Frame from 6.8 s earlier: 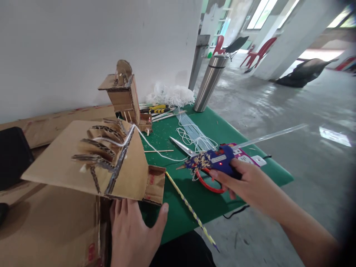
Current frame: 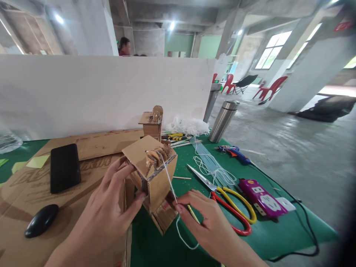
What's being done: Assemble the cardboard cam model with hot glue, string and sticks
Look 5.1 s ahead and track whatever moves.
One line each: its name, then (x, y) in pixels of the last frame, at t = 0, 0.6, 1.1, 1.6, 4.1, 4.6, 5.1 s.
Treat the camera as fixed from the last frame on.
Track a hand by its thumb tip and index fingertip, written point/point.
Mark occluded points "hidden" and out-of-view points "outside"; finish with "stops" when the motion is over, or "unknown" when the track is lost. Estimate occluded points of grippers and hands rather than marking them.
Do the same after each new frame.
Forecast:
large cardboard cam model: (154, 177) (156, 176) (151, 178) (152, 178) hidden hidden (140, 174)
white string: (175, 199) (176, 196) (172, 200) (169, 204) stops
left hand: (137, 190)/(134, 167) (139, 198)/(145, 183) (137, 204)/(144, 184) (130, 194)/(122, 168) unknown
right hand: (178, 204)/(173, 211) (177, 201)/(173, 209) (176, 207)/(174, 216) (173, 212)/(168, 221) (180, 225)/(174, 227) (194, 215)/(187, 208) (192, 209)/(187, 210)

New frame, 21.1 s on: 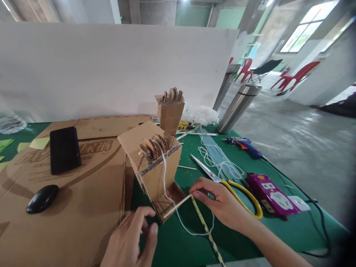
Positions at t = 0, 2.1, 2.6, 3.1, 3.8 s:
flat wooden stick: (178, 205) (164, 209) (164, 209) (164, 210) (162, 211)
right hand: (191, 190)/(190, 196) (182, 204)/(179, 206) (184, 203)/(183, 207) (185, 204)/(183, 207) (181, 207)/(179, 209)

